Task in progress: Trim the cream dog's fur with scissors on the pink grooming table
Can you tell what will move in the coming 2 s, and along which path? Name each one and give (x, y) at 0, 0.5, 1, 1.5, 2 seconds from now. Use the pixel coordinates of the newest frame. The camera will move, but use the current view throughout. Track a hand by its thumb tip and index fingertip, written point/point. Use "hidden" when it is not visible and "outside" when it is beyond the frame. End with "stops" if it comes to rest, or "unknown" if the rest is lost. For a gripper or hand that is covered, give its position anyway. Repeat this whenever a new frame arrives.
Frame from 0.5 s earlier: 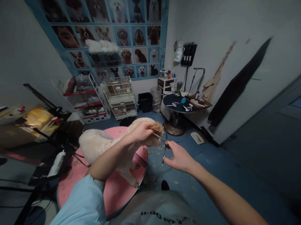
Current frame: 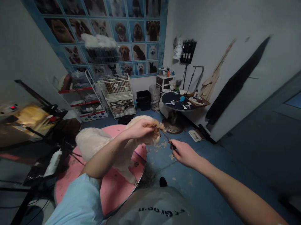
metal grooming scissors: (170, 142) (169, 142) (165, 137) (165, 135) (165, 134)
right hand: (174, 150)/(170, 149) (174, 150)/(168, 145) (173, 148)/(166, 140) (179, 144)/(171, 138) (177, 142)/(172, 138)

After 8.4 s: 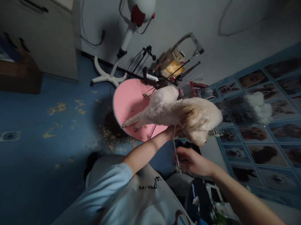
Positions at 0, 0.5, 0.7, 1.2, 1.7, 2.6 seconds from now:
metal grooming scissors: (176, 153) (162, 145) (158, 143) (150, 138) (150, 127) (149, 130)
cream dog: (176, 112) (174, 112) (174, 112) (185, 107) (179, 104) (179, 102)
left hand: (184, 124)/(183, 127) (173, 134)/(170, 135) (179, 137)/(175, 137) (202, 127)/(197, 130) (202, 119)/(192, 119) (209, 108)/(196, 111)

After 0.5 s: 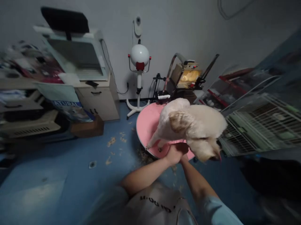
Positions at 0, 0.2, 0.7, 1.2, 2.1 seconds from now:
metal grooming scissors: (182, 166) (179, 163) (173, 158) (168, 146) (168, 149)
cream dog: (183, 124) (183, 124) (187, 117) (181, 117) (181, 114)
left hand: (189, 150)/(187, 152) (195, 153)/(191, 154) (204, 137)/(200, 142) (196, 128)/(189, 131) (199, 115)/(189, 122)

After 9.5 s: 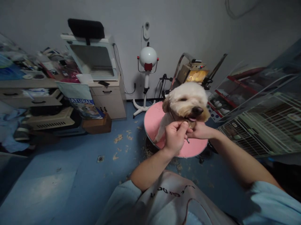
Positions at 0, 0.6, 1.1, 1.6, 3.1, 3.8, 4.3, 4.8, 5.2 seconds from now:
metal grooming scissors: (185, 136) (186, 143) (191, 137) (182, 142) hidden (167, 127) stops
cream dog: (181, 109) (182, 109) (182, 109) (181, 110) (198, 114) stops
left hand: (189, 120)/(189, 129) (188, 120)/(188, 129) (188, 121)/(187, 131) (180, 126)/(180, 129) (179, 116)/(173, 126) (181, 118)/(174, 129) (181, 120)/(175, 131) (179, 120)/(172, 131) (178, 120)/(171, 131)
right hand: (183, 137)/(186, 135) (184, 142)/(183, 139) (188, 139)/(186, 138) (180, 144)/(182, 141) unknown

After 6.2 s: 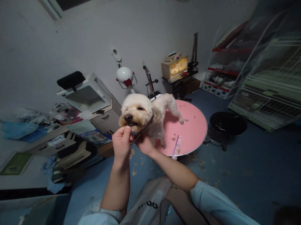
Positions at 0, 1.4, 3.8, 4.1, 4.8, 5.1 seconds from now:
metal grooming scissors: (142, 133) hidden (183, 159) (181, 143) (167, 137) (170, 124)
cream dog: (151, 114) (151, 118) (154, 123) (153, 122) (150, 122) (149, 122)
left hand: (129, 126)/(129, 138) (154, 141)/(154, 139) (164, 143)/(162, 145) (151, 142)/(154, 144) (146, 143)/(150, 147) (146, 142)/(150, 142)

